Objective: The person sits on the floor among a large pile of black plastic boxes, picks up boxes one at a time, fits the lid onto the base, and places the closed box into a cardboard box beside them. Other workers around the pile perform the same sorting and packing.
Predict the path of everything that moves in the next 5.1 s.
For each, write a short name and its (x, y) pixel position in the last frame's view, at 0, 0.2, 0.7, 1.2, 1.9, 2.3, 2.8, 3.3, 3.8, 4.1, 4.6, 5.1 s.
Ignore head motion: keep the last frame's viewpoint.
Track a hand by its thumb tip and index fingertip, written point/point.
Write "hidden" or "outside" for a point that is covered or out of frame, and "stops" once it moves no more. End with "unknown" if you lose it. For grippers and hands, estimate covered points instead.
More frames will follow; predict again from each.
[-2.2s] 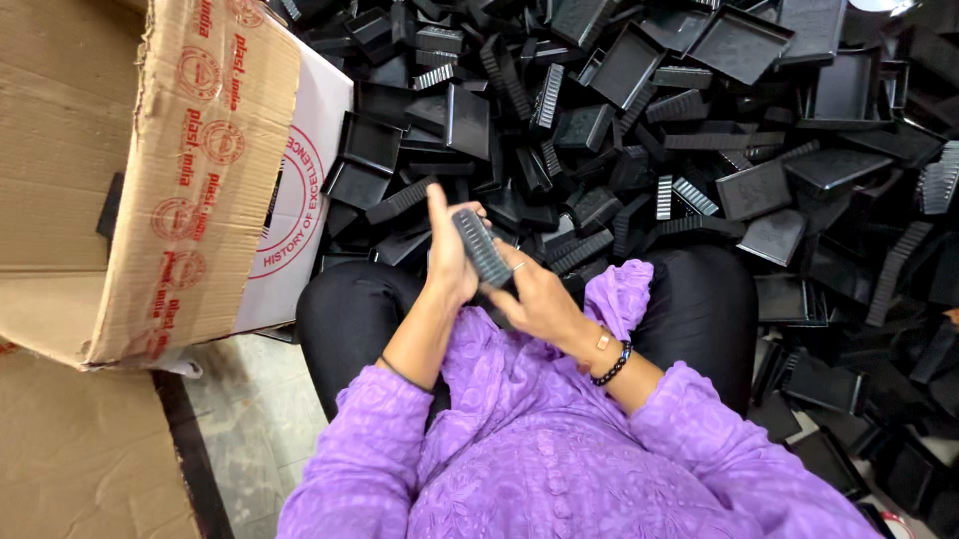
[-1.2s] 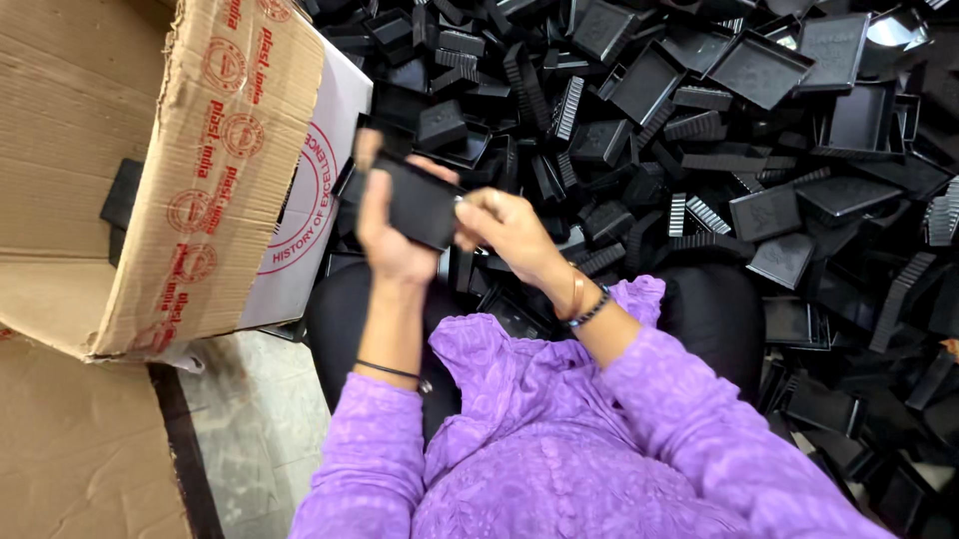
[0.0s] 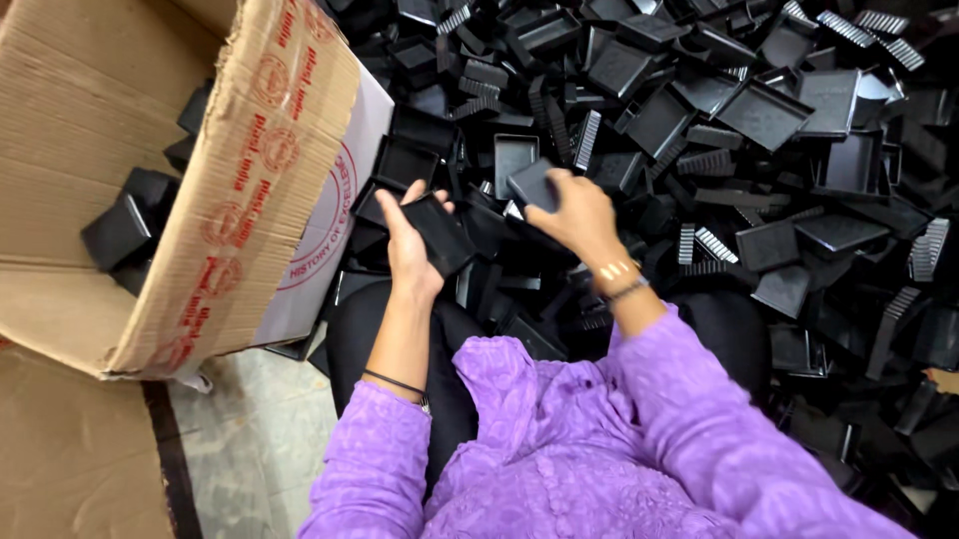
black plastic box base: (439, 234) (478, 247) (484, 269) (87, 99) hidden hidden hidden hidden hidden hidden hidden hidden
black ribbed box lid: (535, 186) (501, 217) (487, 256) (88, 82) hidden hidden hidden hidden hidden hidden hidden hidden
black plastic box base: hidden (502, 172) (502, 172) (490, 172) (459, 254) (488, 242) (491, 263) (452, 278) (156, 141) stops
black ribbed box lid: hidden hidden hidden hidden (488, 210) (501, 234) (505, 259) (456, 268) (152, 134) stops
black plastic box base: hidden hidden hidden hidden hidden hidden hidden hidden (440, 238) (471, 248) (449, 262) (496, 285)
black ribbed box lid: hidden hidden hidden hidden hidden hidden hidden hidden hidden hidden (447, 191) (518, 263)
left hand: (382, 194)/(426, 180) (435, 197)/(480, 188) (442, 212)/(463, 218) (128, 83)/outside (444, 210)/(435, 202) (502, 223)/(501, 220) (470, 230)/(478, 209) (468, 269)/(434, 253) (333, 182)/(235, 176) (448, 231)/(457, 226) (412, 215)/(416, 224) (467, 222)/(490, 214)
right hand: (527, 210)/(548, 178) (510, 238)/(513, 205) (493, 304)/(501, 255) (503, 196)/(504, 187) (500, 217)/(499, 201) (515, 271)/(518, 240) (495, 296)/(503, 261) (504, 295)/(495, 280) (436, 261)/(442, 246) (494, 282)/(498, 270) (462, 193)/(470, 178) (517, 306)/(528, 257)

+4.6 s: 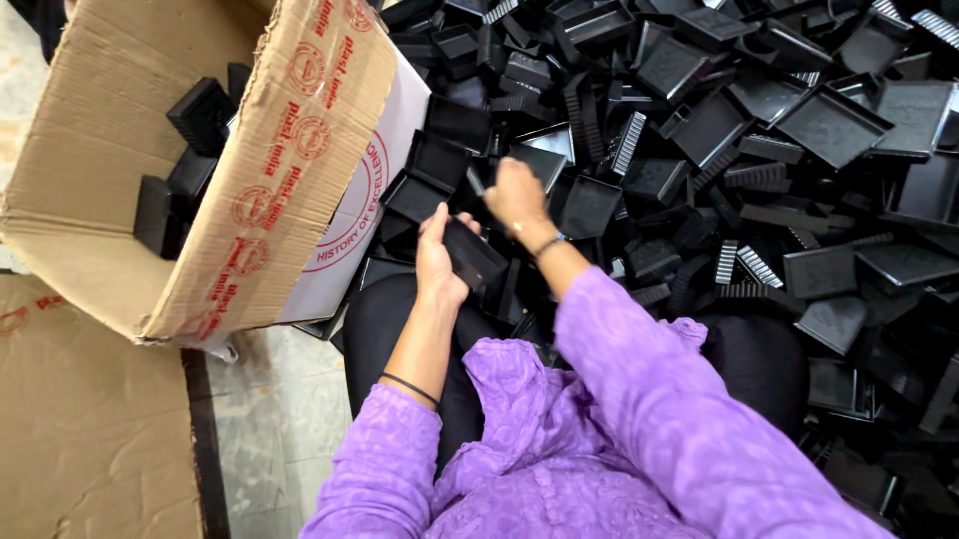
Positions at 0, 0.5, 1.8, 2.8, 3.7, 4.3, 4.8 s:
black plastic box base: (474, 258) (518, 286) hidden (205, 115) stops
black ribbed box lid: (481, 184) (541, 266) hidden (204, 108) stops
black plastic box base: hidden hidden (531, 257) (513, 286) (406, 254) hidden hidden
black ribbed box lid: hidden hidden hidden (548, 263) (411, 244) hidden hidden
black plastic box base: hidden hidden hidden hidden hidden (500, 275) (494, 234)
left hand: (443, 207)/(446, 215) (494, 218)/(521, 212) unknown
right hand: (496, 187)/(506, 172) (536, 310)/(553, 261) (546, 242)/(550, 238) (555, 301)/(571, 266) (525, 292)/(528, 259) (528, 289)/(534, 282) (549, 247)/(572, 248)

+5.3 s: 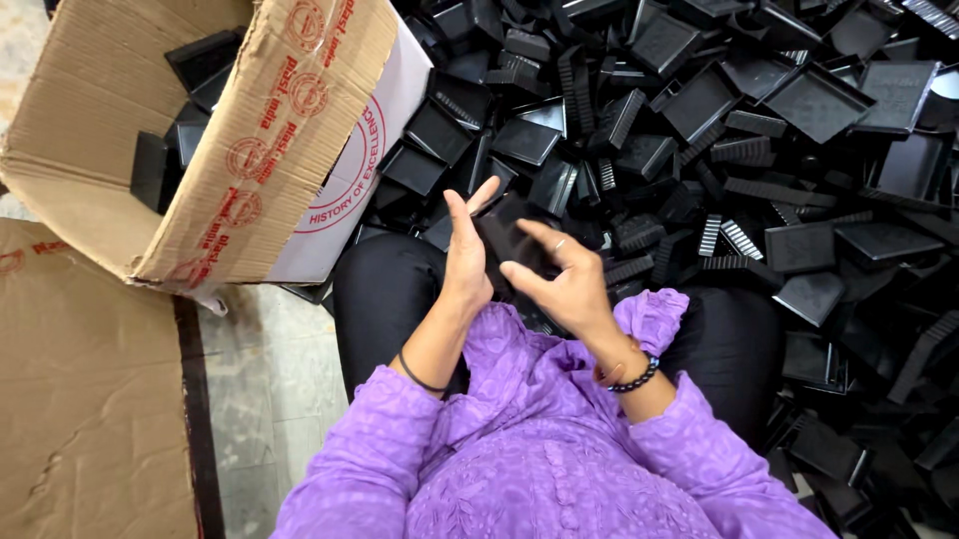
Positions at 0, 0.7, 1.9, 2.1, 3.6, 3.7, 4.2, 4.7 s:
black plastic box base: (493, 255) (481, 266) (171, 187) (171, 187) hidden hidden hidden hidden
black ribbed box lid: (514, 240) (485, 259) (169, 181) (169, 181) hidden hidden hidden hidden
black plastic box base: hidden hidden (423, 219) (426, 224) (492, 263) (461, 248) hidden hidden
black ribbed box lid: hidden (474, 162) (474, 162) (483, 158) (508, 257) (474, 239) hidden hidden
black plastic box base: hidden hidden hidden hidden hidden hidden (529, 207) (466, 223)
left hand: (449, 197)/(498, 180) (492, 254)/(480, 197) (397, 185)/(387, 165) (402, 181)/(401, 170) (507, 246)/(497, 197) (466, 233)/(454, 183) (383, 150)/(356, 144) (409, 174)/(454, 171)
right hand: (511, 267)/(525, 222) (507, 285)/(523, 233) (484, 178)/(497, 172) (473, 178)/(494, 168) (520, 279)/(518, 256) (512, 262)/(510, 245) (527, 221)/(532, 225) (514, 175)/(524, 146)

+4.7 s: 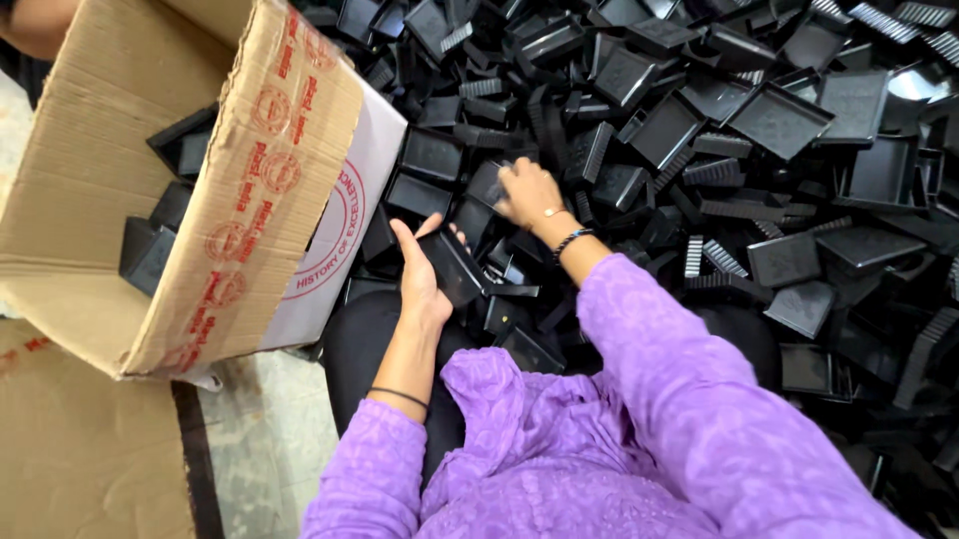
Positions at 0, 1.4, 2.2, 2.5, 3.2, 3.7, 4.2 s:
black plastic box base: (453, 266) (461, 312) (168, 186) stops
black ribbed box lid: (489, 183) (465, 304) (168, 182) stops
black plastic box base: hidden hidden (480, 222) (460, 275) (477, 302) stops
black ribbed box lid: hidden hidden hidden hidden (510, 238) (523, 274) (527, 295)
left hand: (393, 223)/(437, 215) (476, 283)/(459, 241) (361, 203)/(310, 178) (457, 229)/(476, 226) (479, 251)/(469, 241) (448, 242)/(492, 233) (440, 254)/(496, 245)
right hand: (498, 209)/(505, 180) (495, 315)/(491, 280) (506, 208)/(512, 201) (489, 217)/(499, 200) (532, 241)/(542, 234) (518, 291)/(525, 262) (524, 330)/(529, 283)

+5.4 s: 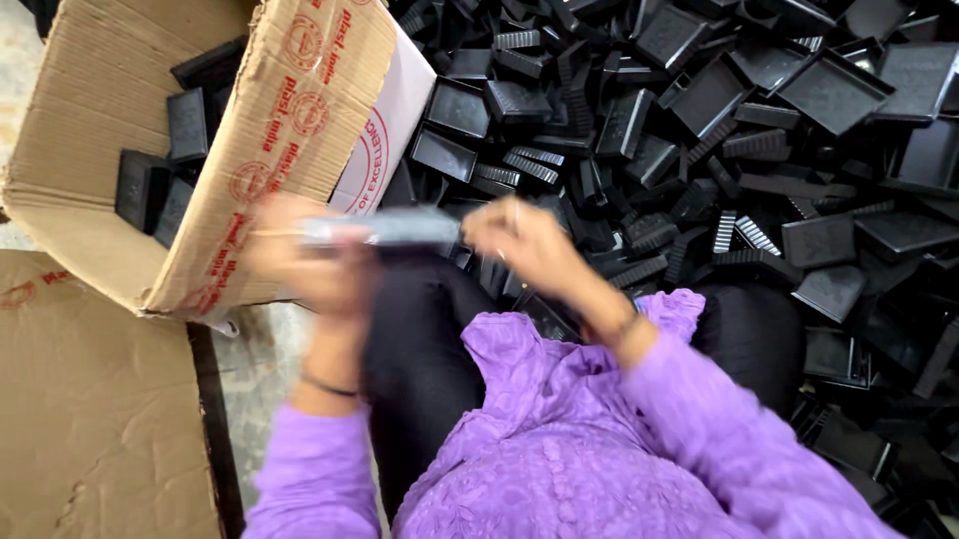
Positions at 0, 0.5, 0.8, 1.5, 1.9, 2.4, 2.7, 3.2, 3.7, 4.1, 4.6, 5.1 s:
black plastic box base: (378, 240) (195, 128) (195, 128) (195, 128) (195, 128) (195, 128) hidden hidden hidden hidden hidden hidden
black ribbed box lid: (378, 228) (195, 122) (195, 122) (195, 122) (195, 122) (195, 122) hidden hidden hidden hidden hidden hidden
black plastic box base: hidden (498, 213) (393, 214) (537, 273) (534, 278) (534, 266) (197, 192) (184, 130) stops
black ribbed box lid: (444, 154) (444, 154) (441, 155) (571, 222) (552, 266) (545, 259) (199, 181) (182, 125) stops
black plastic box base: hidden hidden hidden hidden hidden hidden hidden (529, 185) (397, 222) hidden hidden hidden
black plastic box base: hidden hidden hidden hidden hidden hidden hidden hidden hidden hidden (555, 162) (559, 254)
left hand: (358, 232)/(326, 235) (442, 229)/(417, 227) (361, 192)/(368, 164) (513, 199)/(551, 199) (504, 203)/(551, 215) (501, 209)/(514, 232) (201, 193)/(167, 195) (482, 213)/(457, 211) (405, 196)/(392, 189) (427, 204)/(401, 195) (572, 165)/(557, 153) (568, 212)/(576, 208)
right hand: (486, 244)/(489, 227) (530, 219)/(529, 213) (445, 190)/(449, 166) (554, 261)/(586, 210) (552, 289)/(558, 248) (538, 302)/(550, 272) (514, 208)/(521, 184) (560, 190)/(561, 172) (576, 235)/(582, 214) (422, 213)/(418, 189) (621, 231)/(614, 213) (585, 269)/(617, 228)

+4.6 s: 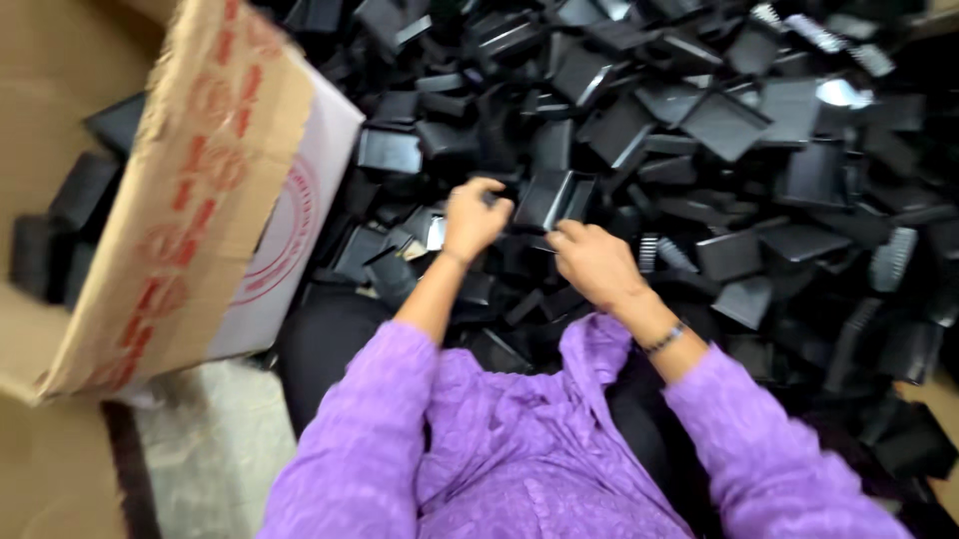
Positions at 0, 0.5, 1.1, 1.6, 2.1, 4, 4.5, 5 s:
black plastic box base: (491, 195) (501, 286) (483, 304) (474, 318) hidden hidden hidden hidden
black ribbed box lid: hidden (544, 257) (510, 294) (479, 311) hidden hidden hidden hidden
black plastic box base: hidden hidden (561, 229) (561, 229) (544, 221) (398, 290) hidden hidden
black plastic box base: hidden hidden hidden hidden hidden (517, 257) (505, 243) (433, 253)
left hand: (508, 198)/(493, 186) (504, 246)/(513, 240) (440, 242)/(489, 234) (487, 298)/(480, 248) (215, 153)/(65, 133) (368, 257)/(329, 249) (390, 231)/(379, 222) (415, 217)/(410, 201)
right hand: (559, 258)/(551, 241) (527, 299)/(553, 257) (504, 322)/(519, 276) (491, 334)/(498, 284) (538, 235)/(557, 227) (457, 310)/(458, 275) (512, 251)/(516, 228) (561, 231)/(569, 212)

